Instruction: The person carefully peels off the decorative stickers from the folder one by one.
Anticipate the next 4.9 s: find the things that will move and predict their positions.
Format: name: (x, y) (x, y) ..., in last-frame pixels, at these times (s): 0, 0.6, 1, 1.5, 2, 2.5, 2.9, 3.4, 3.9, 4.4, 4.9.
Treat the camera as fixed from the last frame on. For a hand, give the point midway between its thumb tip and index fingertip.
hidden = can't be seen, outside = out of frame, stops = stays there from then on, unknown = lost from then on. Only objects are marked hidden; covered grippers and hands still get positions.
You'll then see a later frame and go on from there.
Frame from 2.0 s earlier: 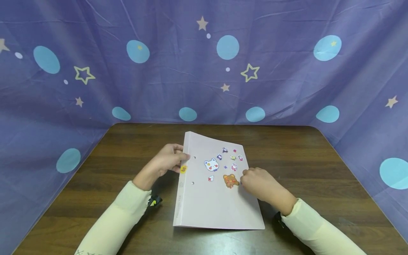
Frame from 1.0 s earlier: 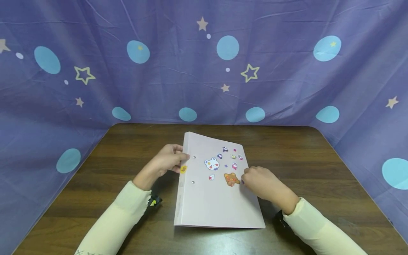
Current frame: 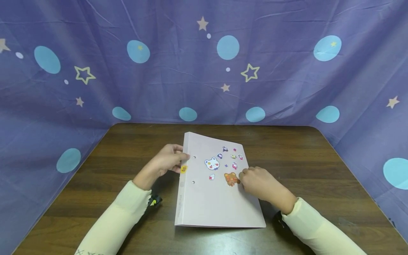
blue oval sticker: hidden (243, 180) (249, 179) (257, 177) (264, 175) stops
right hand: (241, 182) (244, 180) (250, 176) (264, 172) (264, 171) (241, 173) (227, 183) stops

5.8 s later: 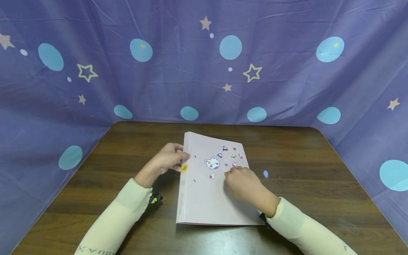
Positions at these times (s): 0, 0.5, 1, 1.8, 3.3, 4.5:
brown bear sticker: (226, 177) (227, 176) (227, 174) (233, 172) (260, 164) hidden
right hand: (227, 181) (226, 181) (228, 178) (237, 172) (259, 163) (222, 157)

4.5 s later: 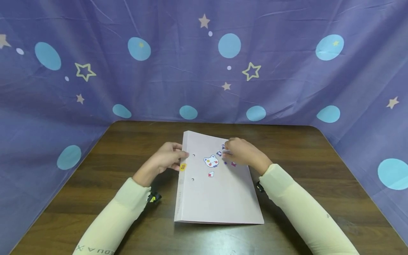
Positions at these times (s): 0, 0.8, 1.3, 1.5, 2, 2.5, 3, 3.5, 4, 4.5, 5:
small blue and white kitty sticker: (219, 153) (218, 153) (217, 154) (217, 154) (216, 156) (216, 155) (216, 155) (216, 152) (218, 149) (230, 143) hidden
right hand: (221, 156) (215, 155) (217, 155) (219, 155) (213, 158) (213, 158) (214, 157) (214, 153) (216, 148) (230, 142) (247, 148)

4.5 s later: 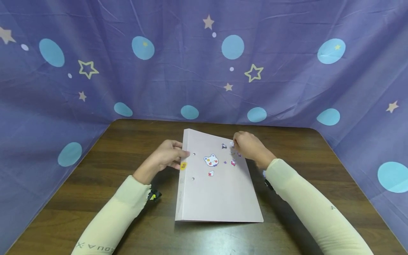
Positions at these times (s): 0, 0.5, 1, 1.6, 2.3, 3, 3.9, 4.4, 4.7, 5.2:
small blue and white kitty sticker: (231, 144) hidden hidden (251, 151) hidden hidden hidden hidden hidden hidden
small navy and white kitty sticker: (224, 146) (224, 146) (224, 146) (224, 146) (224, 146) (224, 146) (224, 146) (224, 144) (225, 145) (233, 145)
right hand: (231, 143) (248, 149) (247, 154) (247, 150) (227, 146) (222, 149) (222, 147) (223, 146) (224, 145) (232, 143)

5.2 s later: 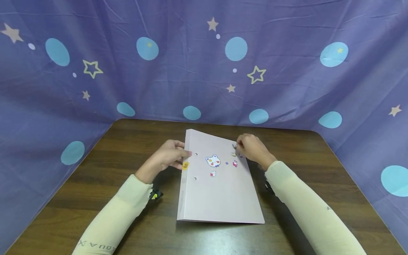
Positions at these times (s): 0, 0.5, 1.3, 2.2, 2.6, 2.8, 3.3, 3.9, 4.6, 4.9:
small navy and white kitty sticker: (235, 146) (252, 146) hidden hidden hidden hidden hidden hidden hidden hidden
small yellow-green kitty sticker: (233, 154) (233, 154) (233, 154) (234, 154) (234, 154) (234, 153) (235, 152) (239, 151) (252, 152) (251, 152)
right hand: (234, 144) (252, 146) (243, 152) (232, 156) (234, 157) (235, 157) (233, 153) (237, 150) (252, 153) (252, 157)

